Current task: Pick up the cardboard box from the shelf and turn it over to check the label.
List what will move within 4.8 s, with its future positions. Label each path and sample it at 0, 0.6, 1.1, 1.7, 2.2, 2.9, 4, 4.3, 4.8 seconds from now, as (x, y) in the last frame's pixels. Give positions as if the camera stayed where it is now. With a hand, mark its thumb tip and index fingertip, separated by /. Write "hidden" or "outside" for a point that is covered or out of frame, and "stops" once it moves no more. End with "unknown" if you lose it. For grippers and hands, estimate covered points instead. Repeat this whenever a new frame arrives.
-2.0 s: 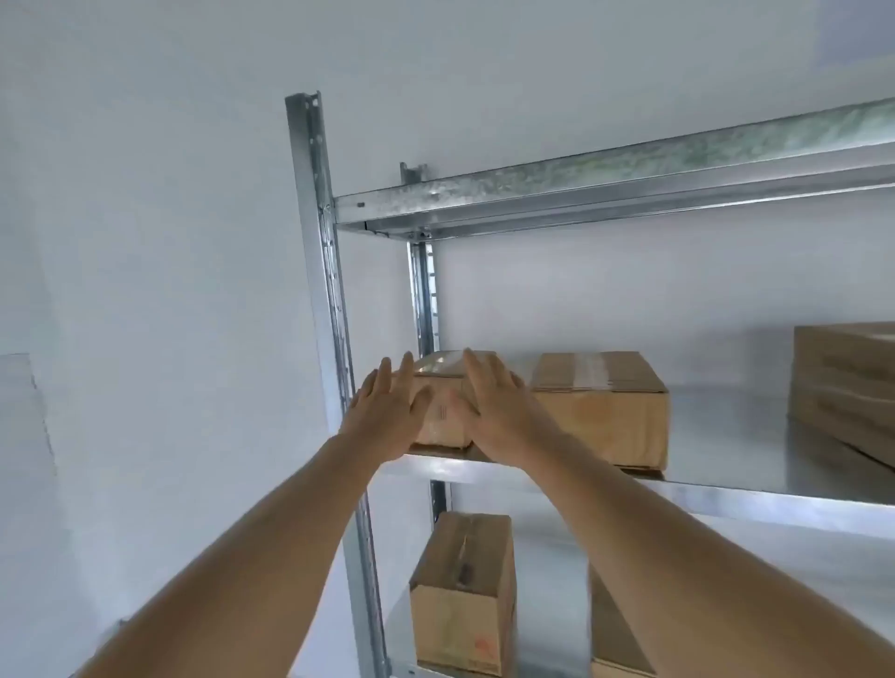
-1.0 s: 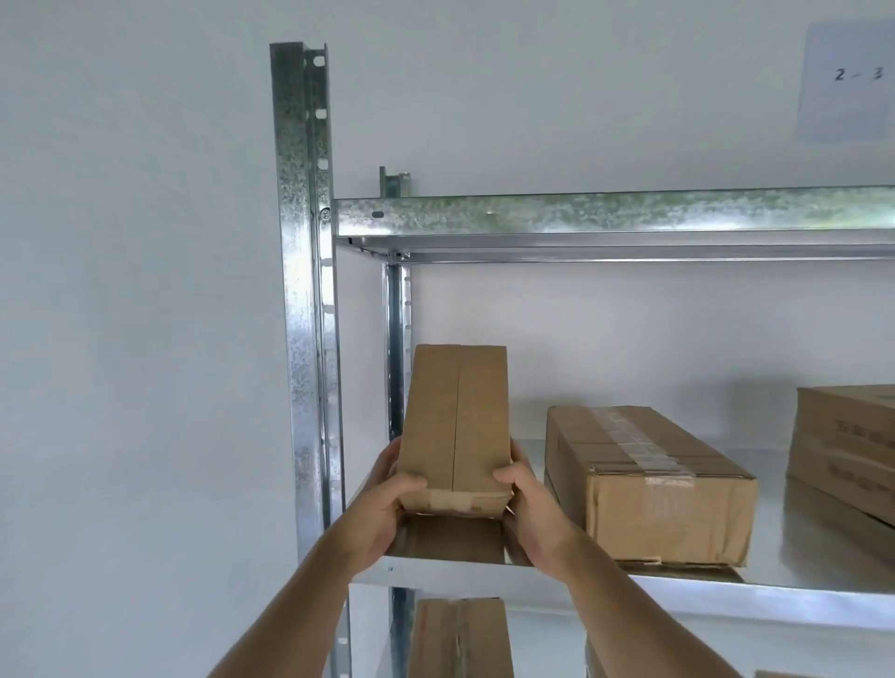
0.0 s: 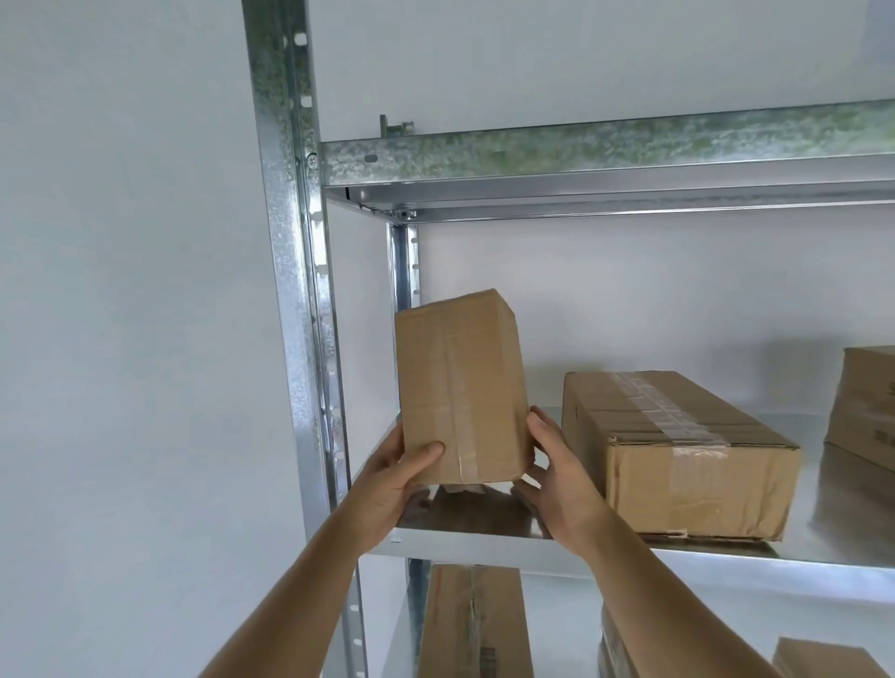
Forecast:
small narrow cardboard box: (463, 389) (476, 397) (472, 410) (459, 401) (470, 392) (474, 410) (468, 400) (469, 397) (479, 402)
left hand: (445, 450)/(439, 411) (416, 429)/(438, 421) (442, 442)/(444, 417) (447, 451)/(447, 432) (424, 433)/(428, 418) (439, 442)/(442, 418) (437, 446)/(437, 421) (427, 439)/(426, 417) (417, 433)/(423, 413)
right hand: (522, 422)/(516, 409) (504, 438)/(508, 424) (498, 437)/(508, 424) (527, 424)/(511, 418) (507, 437)/(523, 421) (496, 445)/(514, 429) (528, 426)/(515, 432) (512, 425)/(520, 412) (501, 433)/(509, 423)

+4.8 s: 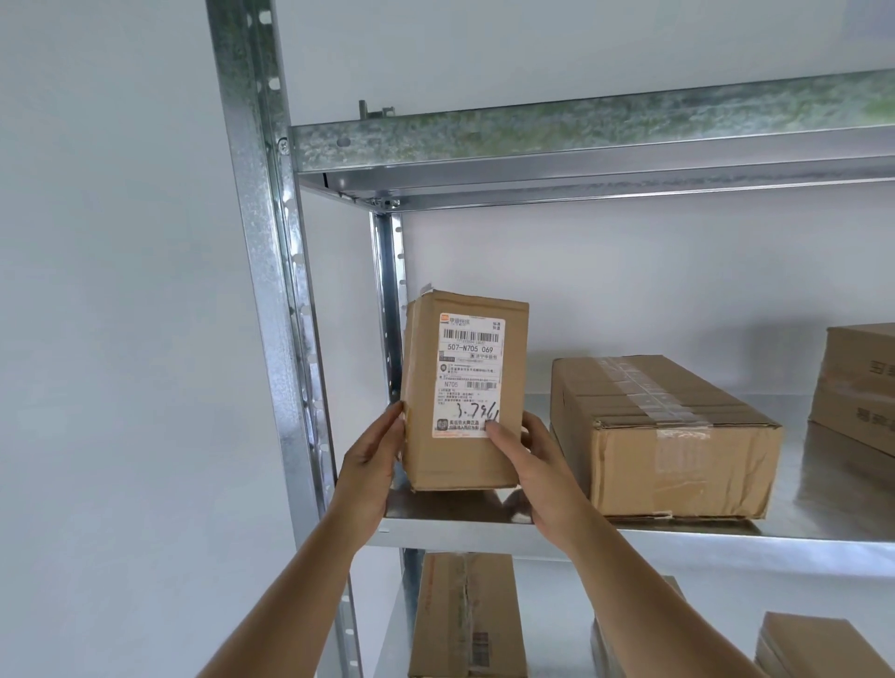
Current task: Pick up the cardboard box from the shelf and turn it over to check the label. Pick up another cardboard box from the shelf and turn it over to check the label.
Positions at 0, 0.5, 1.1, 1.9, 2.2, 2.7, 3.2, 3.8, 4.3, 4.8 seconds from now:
small narrow cardboard box: (464, 390) (460, 387) (457, 379) (441, 417) (437, 426) stops
left hand: (403, 423)/(409, 403) (404, 420)/(426, 409) (401, 415)/(422, 403) (417, 420)/(418, 402) (422, 427)/(423, 415) (422, 427)/(422, 412) (424, 366)/(397, 330) (662, 384)/(614, 322) (652, 394)/(606, 352) (595, 404)/(605, 417)
right hand: (487, 421)/(495, 410) (482, 428)/(494, 408) (474, 430)/(493, 400) (457, 452)/(470, 403) (450, 459)/(473, 405) (444, 462)/(476, 407) (474, 384)/(495, 328) (720, 371)/(718, 315) (742, 394)/(748, 349) (742, 405)/(709, 411)

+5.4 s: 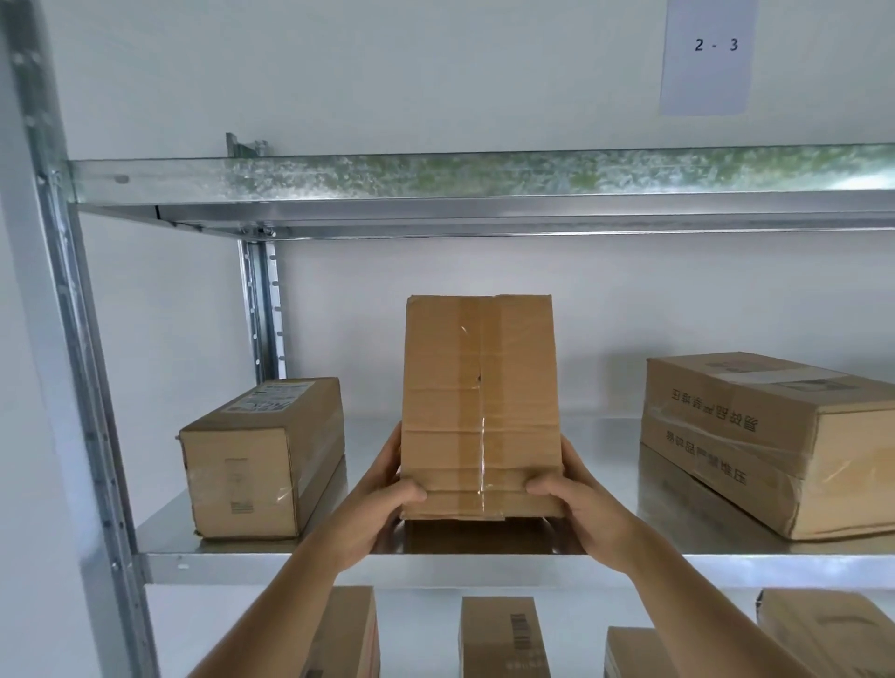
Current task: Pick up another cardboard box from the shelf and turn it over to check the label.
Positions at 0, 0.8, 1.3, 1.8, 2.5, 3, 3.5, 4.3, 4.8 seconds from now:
flat taped cardboard box: (481, 407) (479, 404) (484, 396) (476, 406) (477, 410) (466, 405) (475, 388) (486, 401) (485, 399)
left hand: (428, 494)/(422, 424) (429, 489)/(422, 427) (419, 457)/(399, 415) (453, 478)/(435, 433) (450, 478)/(437, 431) (437, 467)/(434, 449) (396, 448)/(404, 440) (407, 446)/(420, 427) (405, 445)/(419, 424)
right hand: (525, 490)/(522, 429) (518, 488)/(524, 423) (538, 460)/(527, 438) (528, 466)/(514, 444) (519, 472)/(504, 454) (506, 468)/(520, 434) (521, 465)/(533, 439) (522, 474)/(539, 434) (524, 467)/(537, 431)

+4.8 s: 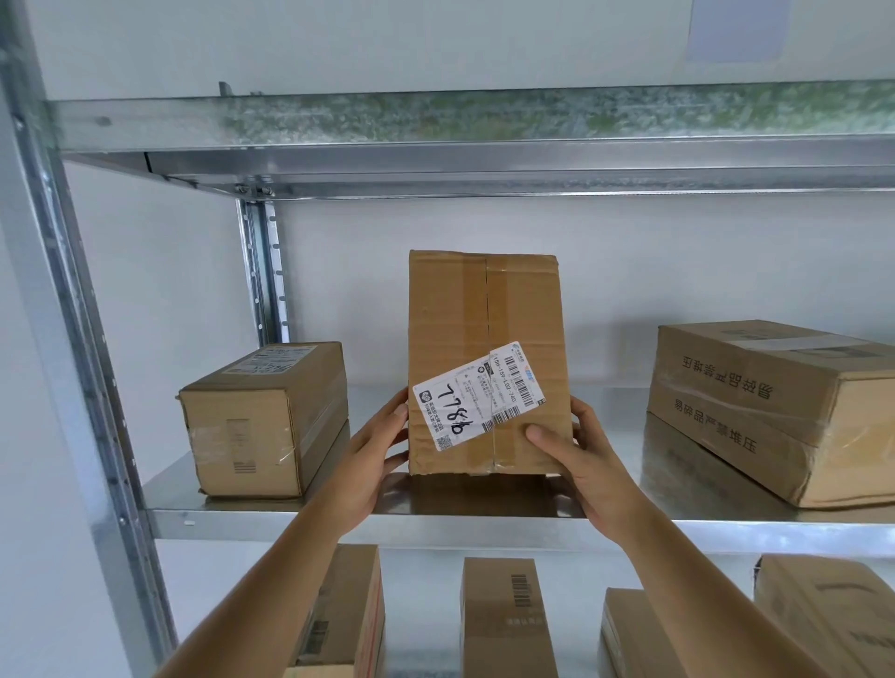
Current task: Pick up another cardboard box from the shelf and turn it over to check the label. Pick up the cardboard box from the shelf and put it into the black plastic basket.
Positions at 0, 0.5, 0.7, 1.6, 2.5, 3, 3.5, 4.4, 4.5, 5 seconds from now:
flat taped cardboard box: (489, 363) (487, 385) (486, 410) (477, 423) stops
cardboard box with fragile markings: (775, 410) (775, 410) (775, 410) (775, 410) (775, 410) (775, 410) (775, 405) (750, 358) stops
left hand: (408, 409)/(422, 388) (413, 409)/(426, 390) (447, 444)/(436, 410) (444, 417)/(398, 380) (723, 354)/(674, 287) outside/(802, 294) (834, 361)/(812, 388) (831, 461)/(787, 396) (831, 461)/(789, 395) (839, 443)/(787, 395)
right hand: (528, 432)/(543, 397) (541, 417)/(534, 396) (521, 434)/(529, 406) (521, 420)/(570, 374) (807, 343)/(800, 279) outside outside outside/(874, 421) outside/(878, 419) outside/(887, 401)

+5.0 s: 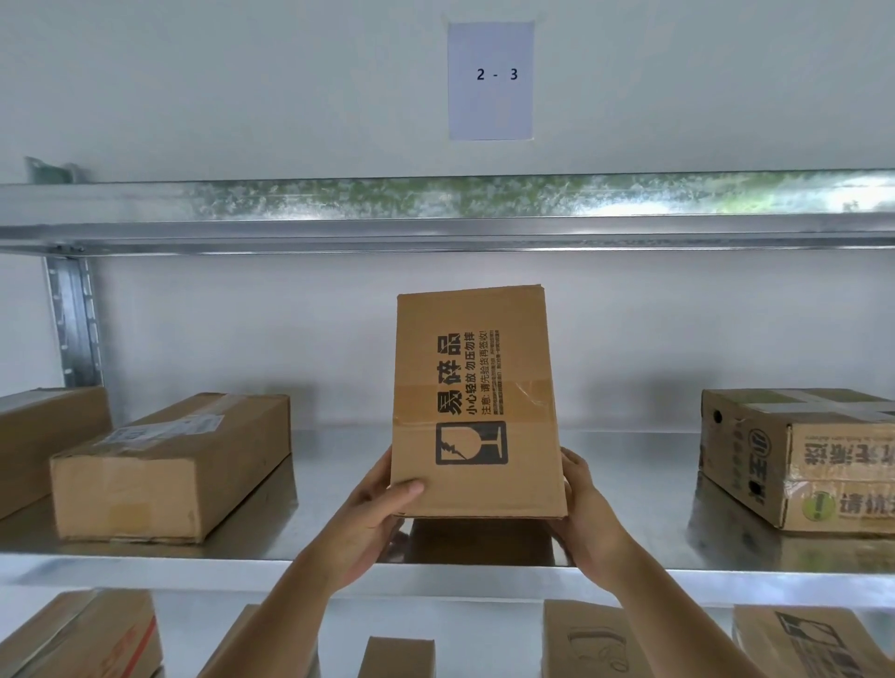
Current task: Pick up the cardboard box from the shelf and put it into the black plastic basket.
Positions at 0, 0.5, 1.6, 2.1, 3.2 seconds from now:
left hand: (426, 486)/(426, 440) (412, 463)/(403, 437) (421, 473)/(424, 441) (393, 459)/(412, 450) (402, 454)/(430, 456)
right hand: (552, 453)/(540, 446) (547, 464)/(550, 456) (552, 460)/(531, 447) (524, 470)/(553, 435) (527, 476)/(548, 448)

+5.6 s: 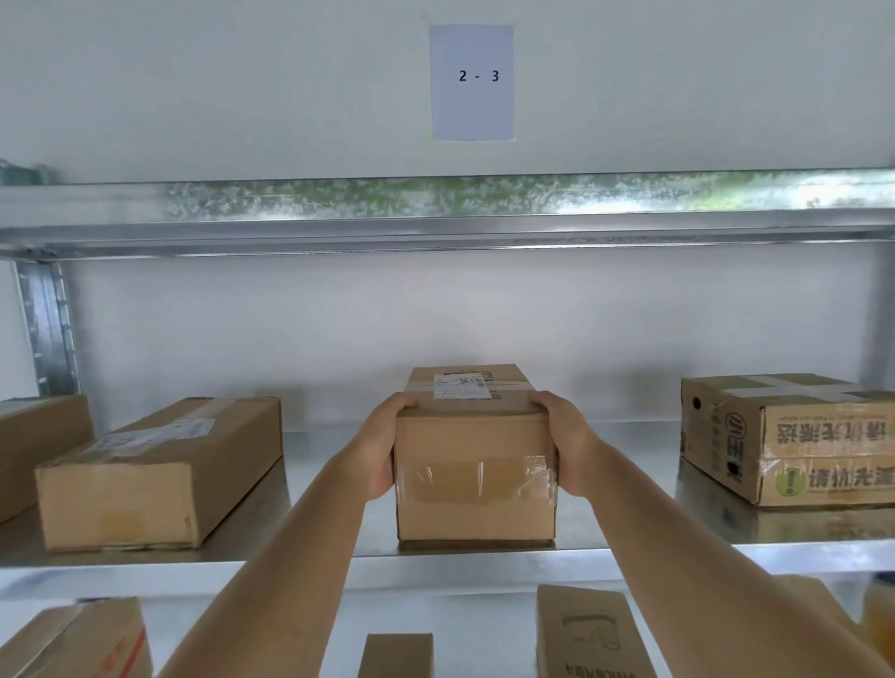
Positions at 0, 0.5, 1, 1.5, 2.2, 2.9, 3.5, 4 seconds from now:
cardboard box with fragile markings: (474, 453) (475, 459) (582, 648) hidden hidden hidden outside outside
left hand: (416, 402)/(429, 412) (412, 404)/(434, 418) (464, 560)/(495, 569) unknown
right hand: (533, 399)/(513, 412) (539, 402)/(515, 416) (686, 528)/(644, 552) outside unknown

